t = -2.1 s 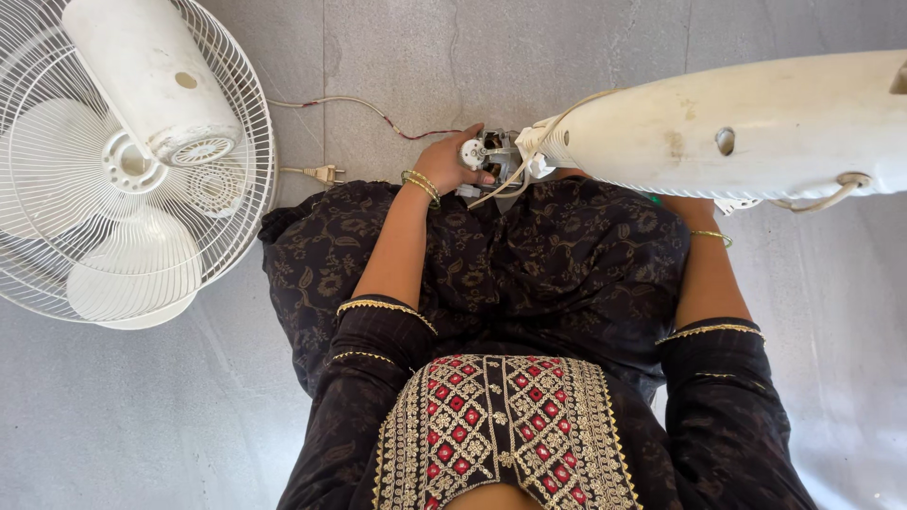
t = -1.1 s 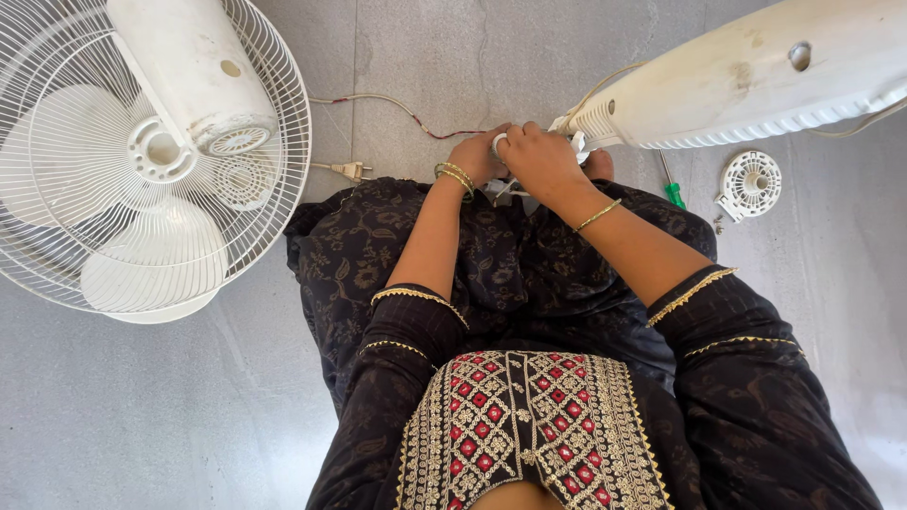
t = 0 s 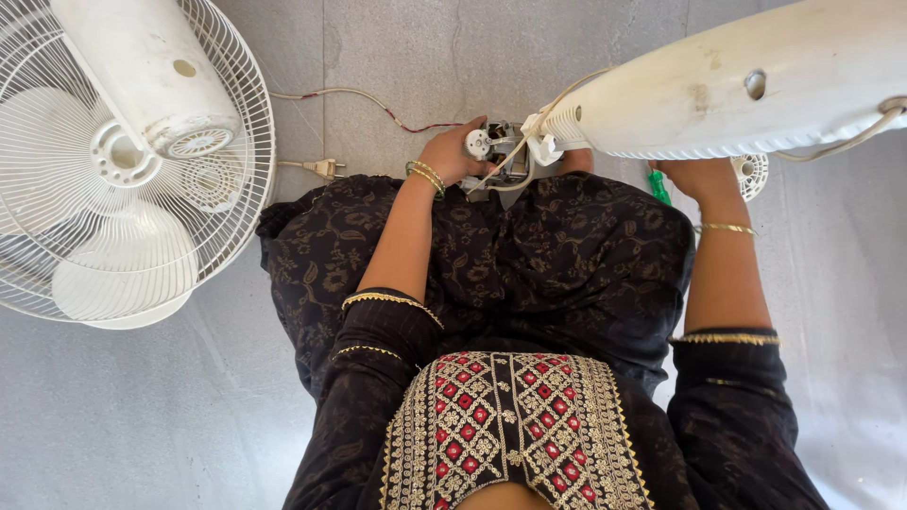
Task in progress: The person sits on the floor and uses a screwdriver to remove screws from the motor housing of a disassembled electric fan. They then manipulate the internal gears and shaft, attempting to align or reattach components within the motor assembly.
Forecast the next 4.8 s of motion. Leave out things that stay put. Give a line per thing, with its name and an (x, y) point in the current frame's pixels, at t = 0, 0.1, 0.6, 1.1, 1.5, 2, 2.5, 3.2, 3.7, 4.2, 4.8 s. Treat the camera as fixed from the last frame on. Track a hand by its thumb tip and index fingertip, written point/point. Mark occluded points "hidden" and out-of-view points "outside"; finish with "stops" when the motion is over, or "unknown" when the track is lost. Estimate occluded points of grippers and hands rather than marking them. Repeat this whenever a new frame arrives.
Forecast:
left hand: (497, 176)/(484, 115) (496, 176)/(483, 116) (497, 180)/(486, 118) (496, 178)/(489, 118) (500, 168)/(492, 113) (515, 167)/(497, 112) (511, 164)/(497, 113) (510, 166)/(496, 112) (499, 168)/(496, 120) (495, 157)/(498, 116) (497, 165)/(501, 114)
right hand: (655, 155)/(664, 143) (652, 138)/(660, 126) (662, 140)/(666, 127) (500, 163)/(511, 154) (509, 141)/(508, 137) (504, 136)/(504, 125) (507, 139)/(510, 132) (506, 136)/(507, 133) (485, 144)/(501, 122) (486, 154)/(500, 129) (495, 160)/(508, 126)

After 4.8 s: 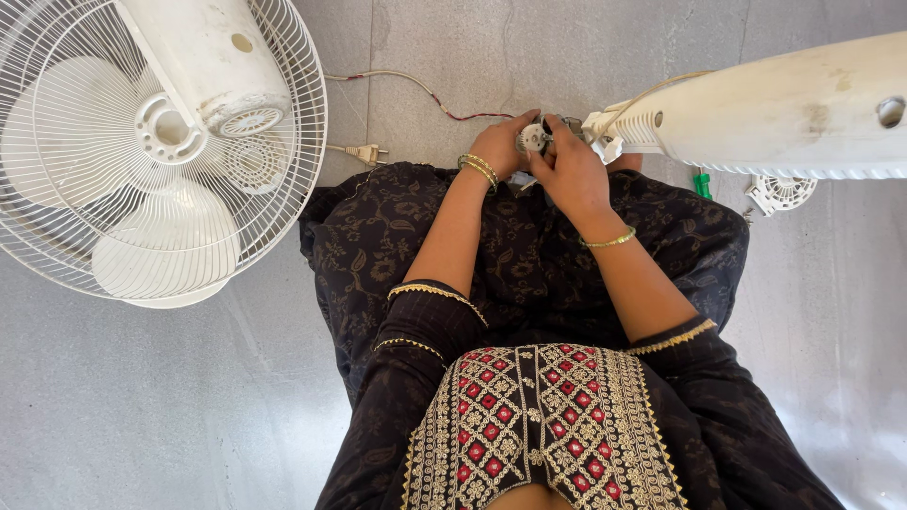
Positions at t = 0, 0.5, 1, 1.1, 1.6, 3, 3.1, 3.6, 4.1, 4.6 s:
green-handled screwdriver: (700, 177) (700, 177) (700, 177) (700, 177) (700, 177) (700, 177) (700, 177) (700, 177) (700, 177) (697, 158)
metal fan motor with white gearbox: (544, 144) (550, 140) (542, 122) (542, 117) (530, 114) (503, 103) (503, 104) (507, 101) (506, 106) (507, 108)
white plastic fan stand column: (808, 113) (808, 113) outside outside outside outside outside outside (855, 2) (855, 2)
left hand: (530, 159)/(538, 106) (544, 169)/(534, 104) (544, 141)/(526, 93) (542, 134)/(519, 89) (521, 113)/(511, 85) (484, 116)/(480, 82) (476, 109)/(480, 80) (480, 74)/(478, 67) (479, 78)/(482, 72) (475, 84)/(483, 79)
right hand: (533, 156)/(549, 121) (668, 169)/(742, 134) (639, 51)/(667, 27) (642, 34)/(681, 12) (662, 19)/(683, 10) (606, 70)/(640, 31) (608, 68)/(639, 32) (600, 68)/(633, 29) (735, 108)/(748, 96) (672, 164)/(707, 152)

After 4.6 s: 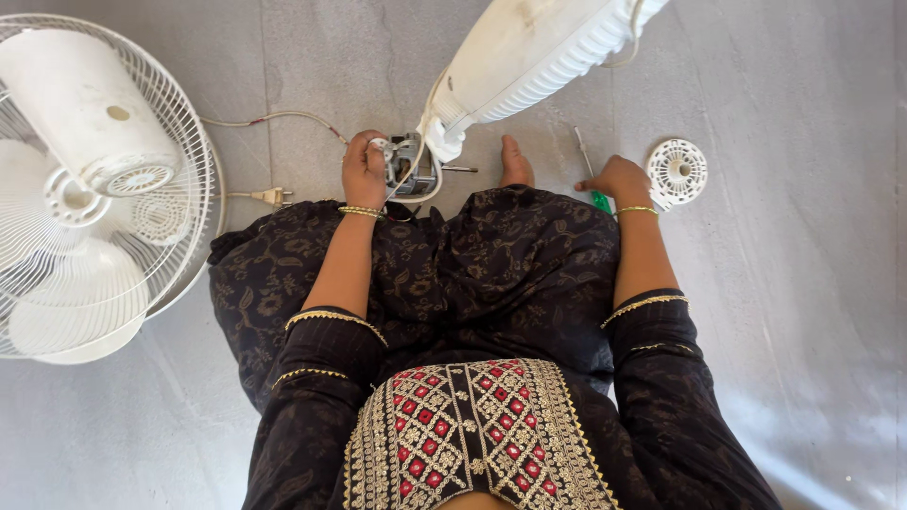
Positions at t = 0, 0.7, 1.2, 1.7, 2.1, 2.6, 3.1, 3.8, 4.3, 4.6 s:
green-handled screwdriver: (594, 184) (713, 119) (367, 177) (355, 162) (356, 155) (341, 138) (378, 171) (348, 210) (392, 275) (363, 323)
metal fan motor with white gearbox: (407, 162) (402, 162) (406, 165) (405, 166) (407, 165) (407, 165) (408, 157) (412, 190) stops
white plastic fan stand column: (546, 42) (546, 42) (546, 42) (546, 42) (546, 42) (583, 177) (572, 268) (608, 299) stops
left hand: (376, 144)/(384, 139) (375, 139)/(383, 138) (385, 138)/(391, 139) (385, 138)/(392, 140) (386, 138)/(393, 141) (394, 152)/(393, 146) (405, 171)/(402, 162) (300, 161)/(310, 152) (320, 208)/(322, 194) (395, 254)/(396, 236)
right hand: (581, 192)/(610, 178) (738, 158)/(752, 155) (455, 176)/(445, 164) (439, 158)/(429, 144) (439, 156)/(432, 142) (451, 153)/(468, 141) (466, 181)/(486, 173) (413, 229)/(414, 208) (485, 245)/(495, 209) (490, 270)/(503, 246)

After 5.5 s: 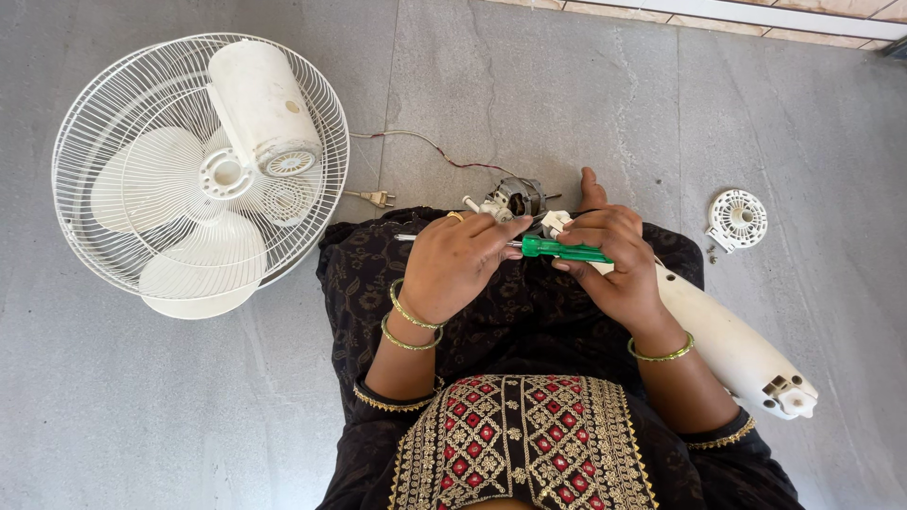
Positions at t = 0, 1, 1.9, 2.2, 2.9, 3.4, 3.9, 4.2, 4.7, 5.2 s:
green-handled screwdriver: (519, 245) (503, 256) (504, 272) (511, 226) (526, 227) (524, 219) (525, 217) (525, 218) (522, 210) (519, 180)
white plastic fan stand column: (701, 326) (701, 326) (701, 326) (701, 326) (701, 326) (701, 326) (701, 326) (701, 326) (701, 275) (706, 232)
left hand: (521, 253)/(527, 223) (381, 237)/(410, 273) (413, 279)/(426, 295) (409, 199)/(448, 216) (492, 203)/(478, 183) (492, 199)/(480, 186) (493, 197)/(481, 186) (494, 197)/(482, 186) (494, 193)/(484, 189) (490, 180)/(480, 185)
right hand: (557, 265)/(567, 241) (553, 261)/(536, 247) (542, 250)/(531, 285) (562, 231)/(552, 235) (535, 243)/(548, 235) (538, 228)/(551, 224) (538, 225)/(550, 221) (538, 227)/(551, 223) (527, 216)/(547, 212) (510, 179)/(533, 172)

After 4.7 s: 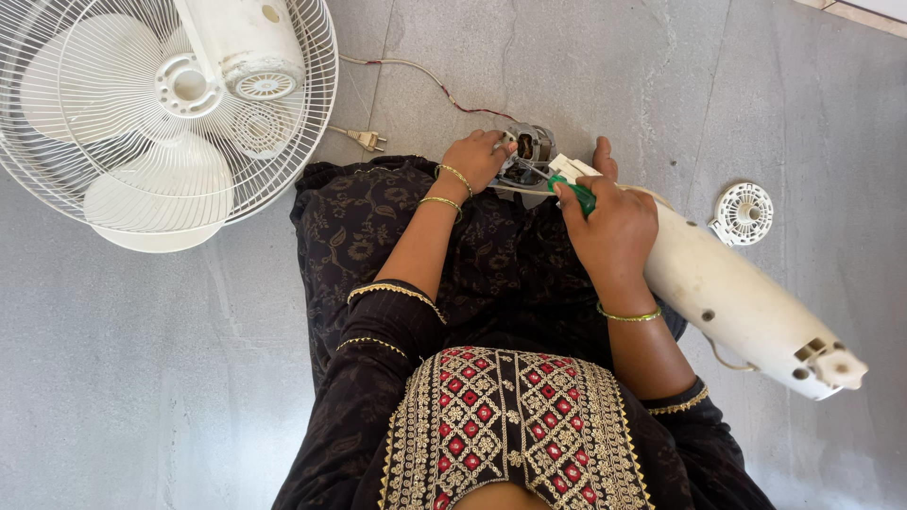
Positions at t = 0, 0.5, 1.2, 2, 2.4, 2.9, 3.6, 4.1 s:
green-handled screwdriver: (553, 180) (558, 145) (548, 143) (542, 126) (560, 103) (570, 75) (623, 60) (600, 77)
metal fan motor with white gearbox: (526, 150) (522, 146) (516, 141) (514, 140) (515, 143) (529, 135) stops
white plastic fan stand column: (716, 280) (740, 241) (755, 154) (796, 85) (786, 115) (792, 140) (844, 76) (844, 76)
left hand: (512, 145)/(499, 135) (511, 129)/(496, 130) (502, 114)/(487, 131) (497, 105)/(483, 122) (500, 108)/(488, 123) (517, 103)/(504, 117) (524, 101)/(510, 113) (527, 98)/(513, 113)
right hand: (557, 189)/(581, 188) (548, 142)/(577, 138) (563, 149)/(559, 139) (551, 138)/(563, 114) (575, 108)/(581, 61) (569, 39)/(596, 18) (600, 95)/(598, 93) (589, 63)/(625, 45)

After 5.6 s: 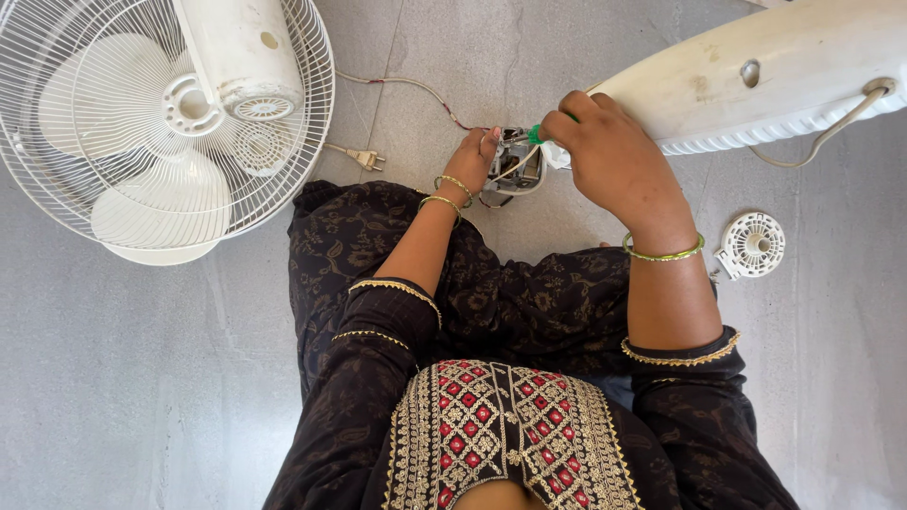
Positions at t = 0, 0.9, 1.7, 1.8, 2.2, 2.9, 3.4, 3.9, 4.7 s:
green-handled screwdriver: (534, 135) (549, 118) (550, 123) (555, 129) (543, 108) (556, 121) (554, 120) (551, 116) (548, 111)
white plastic fan stand column: (744, 82) (775, 101) (779, 90) stops
right hand: (570, 143)/(547, 135) (571, 116)/(570, 100) (560, 134)/(570, 102) (559, 118)/(567, 98) (544, 66)/(552, 43) (570, 121)/(560, 100) (560, 95)/(574, 78) (567, 131)/(563, 110) (536, 105)/(556, 77)

